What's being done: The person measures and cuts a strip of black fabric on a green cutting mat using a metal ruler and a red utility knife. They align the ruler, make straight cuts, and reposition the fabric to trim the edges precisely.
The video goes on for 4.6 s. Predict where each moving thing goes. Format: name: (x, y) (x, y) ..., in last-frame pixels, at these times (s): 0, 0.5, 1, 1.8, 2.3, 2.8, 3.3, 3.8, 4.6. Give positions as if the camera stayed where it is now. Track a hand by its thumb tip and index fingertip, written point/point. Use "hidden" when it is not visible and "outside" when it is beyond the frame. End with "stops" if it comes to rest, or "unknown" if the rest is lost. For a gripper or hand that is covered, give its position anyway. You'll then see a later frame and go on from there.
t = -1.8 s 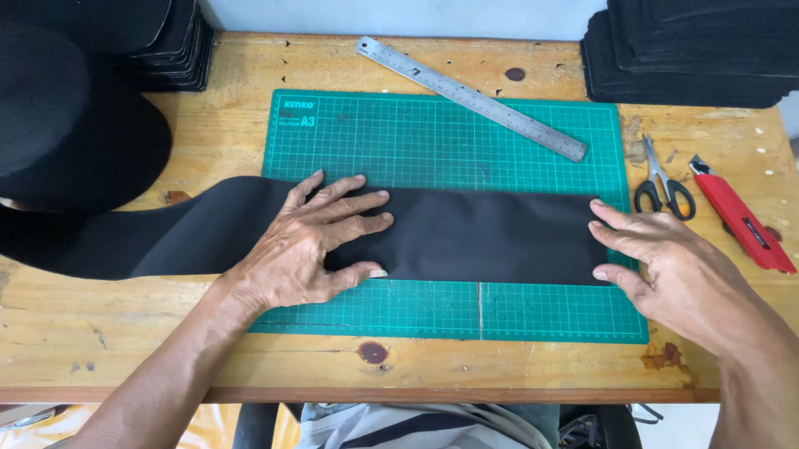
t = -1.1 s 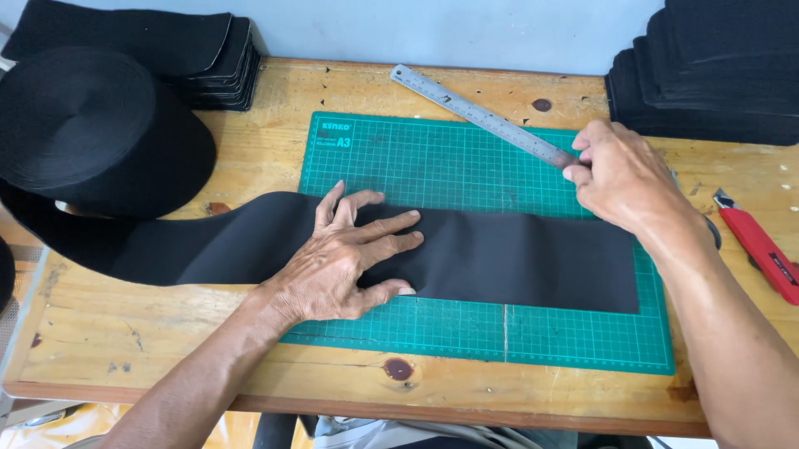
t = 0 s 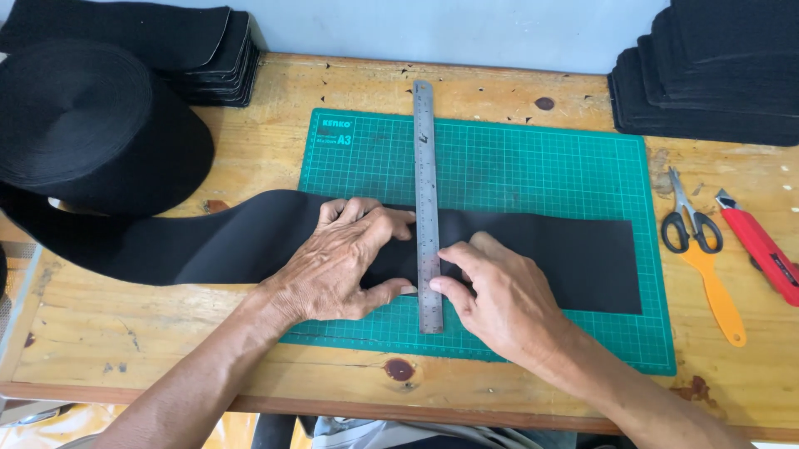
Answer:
metal ruler: (427, 207) (421, 205) (411, 209) (409, 210) (409, 212) (410, 211) (411, 211) (409, 211) (404, 213)
left hand: (408, 292)/(403, 241) (412, 286)/(421, 240) (414, 283)/(397, 246) (406, 284)/(413, 217) stops
right hand: (435, 283)/(442, 260) (552, 305)/(558, 260) (555, 294)/(569, 264) stops

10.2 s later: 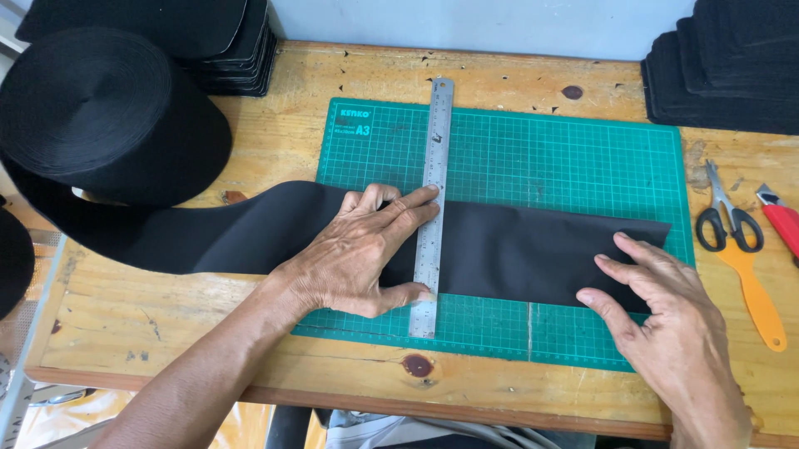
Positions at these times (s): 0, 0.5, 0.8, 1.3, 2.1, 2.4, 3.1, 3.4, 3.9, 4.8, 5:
red utility knife: (784, 223) (784, 223) (784, 223) (784, 223) (784, 223) (784, 223) (784, 223) outside (653, 291) (446, 243) (439, 241)
long black fabric strip on a roll: (290, 226) (290, 227) (287, 226) (287, 226) (288, 225) (289, 226) (287, 225) (289, 226) (281, 219) (267, 219) (268, 220)
left hand: (423, 297)/(436, 209) (424, 298)/(435, 210) (423, 298)/(435, 209) (421, 298)/(434, 212) (421, 299)/(423, 242) (423, 291)/(423, 243) (427, 292)/(426, 243) (427, 288)/(426, 245) (428, 283)/(421, 245) (420, 281)/(424, 236) (420, 282)/(424, 235)
right hand: (584, 293)/(597, 260) (583, 293)/(597, 262) (585, 292)/(597, 260) (585, 292)/(598, 260) (585, 292)/(597, 259) (585, 292)/(599, 258) (713, 259)/(713, 240) (798, 249)/outside (641, 306)/(656, 227) (453, 259)/(468, 209) (450, 259)/(464, 206)

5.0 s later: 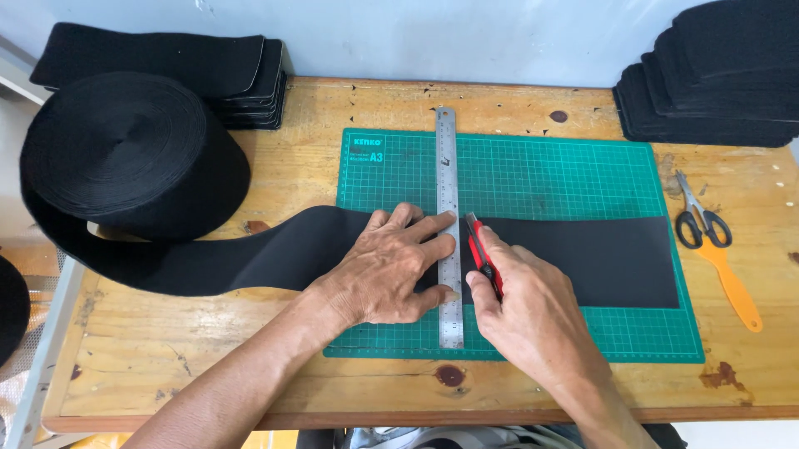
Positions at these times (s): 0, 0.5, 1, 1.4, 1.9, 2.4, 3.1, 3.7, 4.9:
red utility knife: (484, 258) (471, 258) (458, 258) (457, 259) (459, 273) (450, 280) (460, 320) (461, 352) (464, 264)
right hand: (476, 274)/(483, 225) (468, 279)/(473, 224) (461, 280)/(466, 231) (464, 282)/(466, 231) (471, 284)/(471, 238) (470, 290)/(468, 245) (478, 332)/(469, 281) (487, 375)/(472, 313) (478, 279)/(472, 219)

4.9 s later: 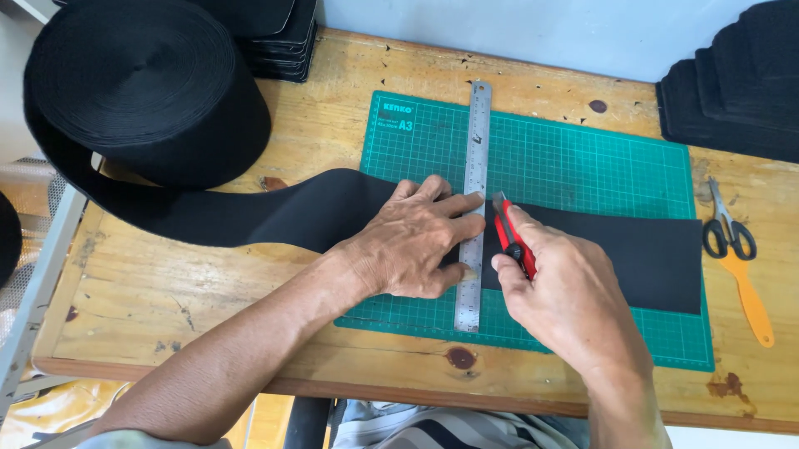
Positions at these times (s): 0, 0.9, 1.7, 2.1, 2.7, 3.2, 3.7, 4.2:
red utility knife: (512, 241) (504, 257) (504, 342) (742, 256) (797, 265) stops
long black fabric strip on a roll: (318, 211) (322, 210) (322, 211) (317, 217) (317, 218) (313, 219) (315, 219) (296, 214)
rectangular black fabric piece: hidden hidden (594, 259) (594, 259) (594, 259) (600, 269) (626, 258) (651, 253)
left hand: (464, 276)/(466, 238) (462, 274)/(475, 236) (467, 276)/(471, 236) (465, 277)/(460, 245) (472, 279)/(470, 246) (473, 277)/(477, 240) (476, 274)/(476, 239) (467, 239)/(446, 169)
right hand: (505, 262)/(505, 200) (502, 276)/(500, 246) (509, 377)/(491, 316) (721, 272)/(763, 238) (701, 239)/(696, 244) (684, 273)/(717, 322) (712, 279)/(734, 333) (733, 288)/(772, 273)

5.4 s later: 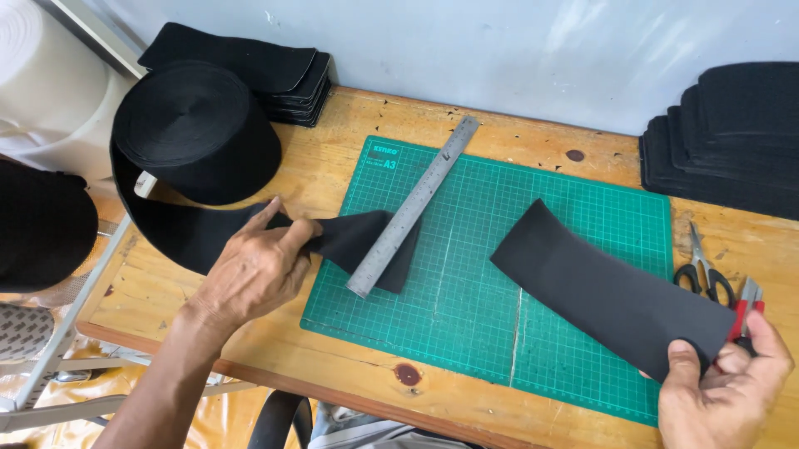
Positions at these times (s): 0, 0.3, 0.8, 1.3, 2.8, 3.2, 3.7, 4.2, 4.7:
metal ruler: (415, 206) (415, 206) (415, 206) (422, 208) (424, 214) (424, 213) (472, 223) (448, 225) (433, 248)
long black fabric strip on a roll: (237, 234) (284, 223) (182, 220) (246, 203) stops
rectangular black fabric piece: (608, 297) (606, 295) (582, 283) (551, 273) (524, 215) (528, 220) (518, 216) (520, 213) (534, 255)
left hand: (296, 250)/(314, 230) (275, 202)/(289, 194) (298, 124)/(296, 91) (431, 221)/(408, 183) (460, 149)/(445, 141) (423, 129)/(406, 106) (399, 165)/(382, 160) (402, 196)/(369, 159) (475, 282)/(469, 263)
right hand: (679, 345)/(757, 317) (680, 347)/(744, 309) (675, 340)/(673, 317) (597, 369)/(619, 312) (566, 288)/(560, 285) (566, 290)/(563, 292) (566, 290)/(559, 280) (550, 285)/(550, 272) (545, 329)/(556, 341)

